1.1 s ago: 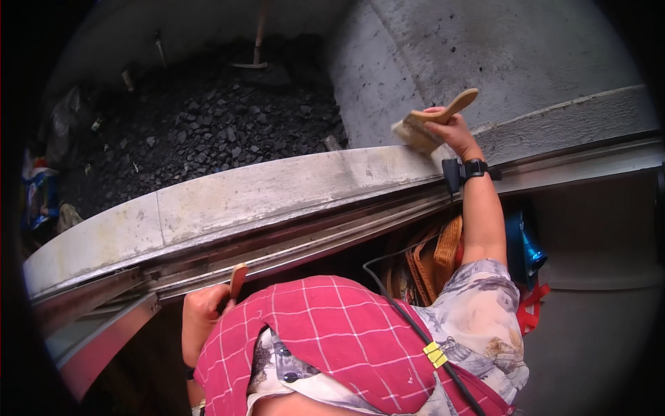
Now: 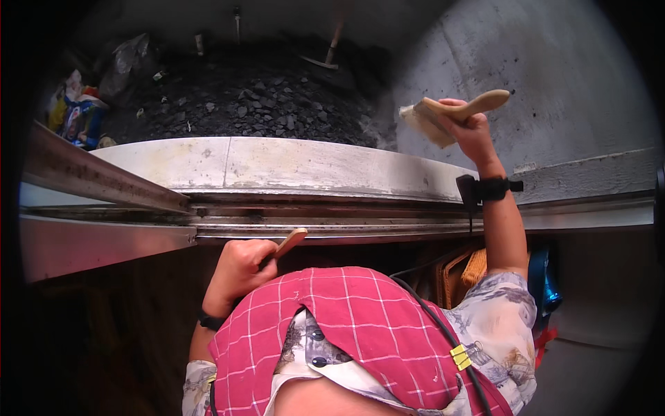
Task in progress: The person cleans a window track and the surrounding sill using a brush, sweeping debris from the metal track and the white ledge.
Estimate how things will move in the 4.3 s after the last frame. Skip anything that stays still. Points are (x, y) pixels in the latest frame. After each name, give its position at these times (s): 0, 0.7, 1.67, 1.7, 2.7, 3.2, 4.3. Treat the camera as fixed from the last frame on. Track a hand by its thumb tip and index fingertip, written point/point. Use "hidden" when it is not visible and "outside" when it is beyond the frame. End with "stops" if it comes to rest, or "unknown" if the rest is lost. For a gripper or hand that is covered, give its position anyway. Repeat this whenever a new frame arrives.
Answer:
wide wooden-handled paintbrush: (453, 113) (350, 131) (226, 100) (235, 86) (467, 194) stops
narrow wooden-handled brush: (285, 245) (295, 238) (294, 228) (296, 227) (287, 228) (282, 237) (285, 234)
left hand: (272, 260)/(274, 255) (281, 255)/(282, 248) (281, 245)/(282, 239) (282, 245)/(283, 240) (273, 244)/(272, 239) (267, 252)/(266, 247) (271, 247)/(267, 246)
right hand: (434, 119)/(431, 104) (340, 142)/(327, 123) (216, 122)/(223, 104) (229, 109)/(237, 95) (469, 199)/(465, 186) (461, 206)/(459, 190) (458, 201)/(459, 190)

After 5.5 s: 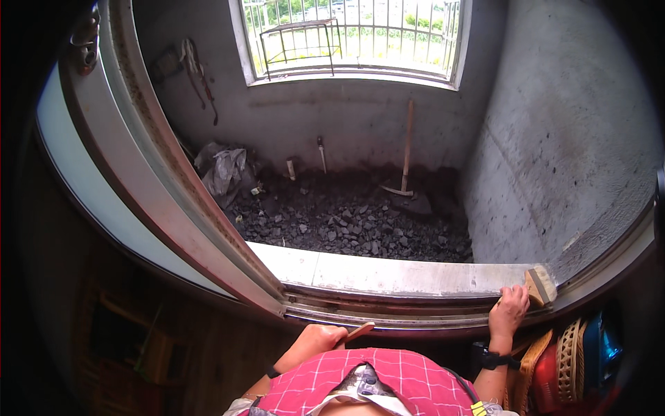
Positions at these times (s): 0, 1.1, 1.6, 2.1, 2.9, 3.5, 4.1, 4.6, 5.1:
wide wooden-handled paintbrush: (528, 291) (529, 290) (528, 290) (528, 289) (533, 291) (534, 292) (537, 292) (539, 291) (514, 320)
right hand: (504, 299)/(504, 292) (504, 297)/(503, 291) (505, 297)/(503, 292) (502, 294)/(507, 281) (514, 298)/(517, 286) (504, 304)/(518, 291) (508, 298)/(524, 283) (513, 295)/(531, 280) (402, 320)/(399, 283)

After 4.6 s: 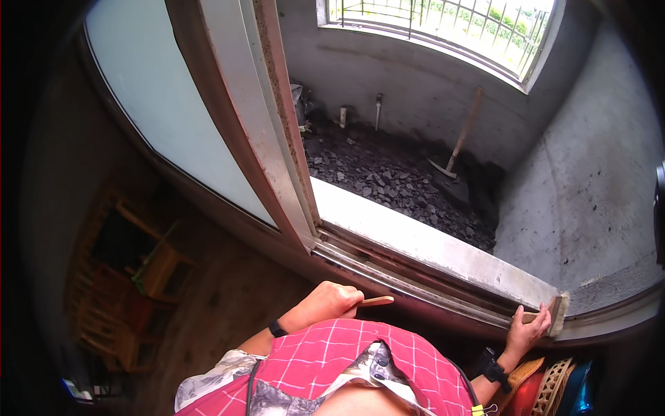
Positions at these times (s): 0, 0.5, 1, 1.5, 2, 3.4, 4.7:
narrow wooden-handled brush: (372, 302) (377, 282) (368, 275) (386, 205) (382, 216) (335, 229) (306, 238)
left hand: (354, 307)/(354, 304) (366, 296)/(369, 293) (351, 294)/(353, 289) (312, 292)/(310, 289) (326, 280)/(324, 278) (323, 284)/(323, 279) (294, 245)/(259, 231)
right hand: (524, 310)/(544, 302) (429, 292)/(439, 254) (364, 276)/(363, 273) (381, 191)/(385, 195) (374, 222)/(377, 221) (357, 241)/(355, 231) (318, 247)/(317, 236)

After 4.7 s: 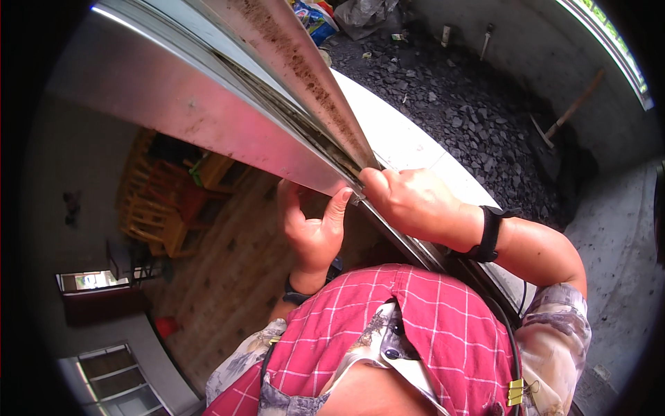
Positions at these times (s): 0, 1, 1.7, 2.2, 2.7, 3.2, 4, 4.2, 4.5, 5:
narrow wooden-handled brush: (364, 183) (398, 189) (415, 200) (500, 284) (469, 242) (460, 194) (477, 216) (515, 255) (550, 293) (556, 321)
left hand: (347, 189)/(307, 166) (353, 188)/(318, 168) (365, 180)/(328, 154) (389, 179)/(352, 150) (406, 174)/(369, 140) (412, 175)/(378, 142) (412, 180)/(377, 143) (412, 179)/(379, 143) (409, 181)/(373, 144) (401, 177)/(369, 143)
right hand: (375, 196)/(376, 185) (419, 205)/(416, 198) (441, 217)/(442, 211) (525, 291)/(516, 286) (492, 260)/(486, 249) (492, 222)/(486, 215) (504, 241)/(497, 234) (532, 273)/(529, 268) (563, 302)/(563, 300) (564, 320)/(563, 315)

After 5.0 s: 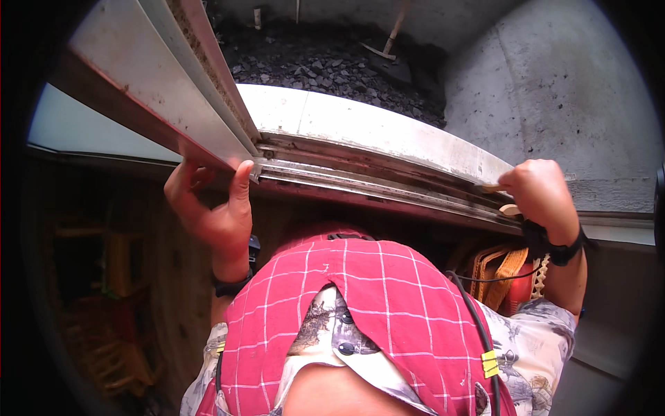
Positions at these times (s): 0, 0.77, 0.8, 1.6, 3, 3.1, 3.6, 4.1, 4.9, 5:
narrow wooden-handled brush: (497, 188) (308, 145) (318, 145) (439, 167) (378, 155) (340, 141) (428, 172) (426, 172) (496, 190) (478, 173)
left hand: (247, 162)/(195, 151) (253, 158)/(199, 148) (253, 157)/(198, 147) (252, 154)/(207, 149) (260, 147)/(212, 137) (258, 149)/(210, 140) (261, 148)/(213, 137) (259, 149)/(212, 139) (263, 146)/(220, 134) (262, 143)/(220, 133)
right hand: (504, 183)/(500, 179) (351, 150)/(340, 147) (362, 152)/(350, 148) (461, 165)/(459, 166) (409, 139)/(395, 147) (382, 131)/(361, 136) (459, 160)/(441, 162) (462, 172)/(440, 170) (515, 188)/(503, 181) (504, 178)/(491, 171)

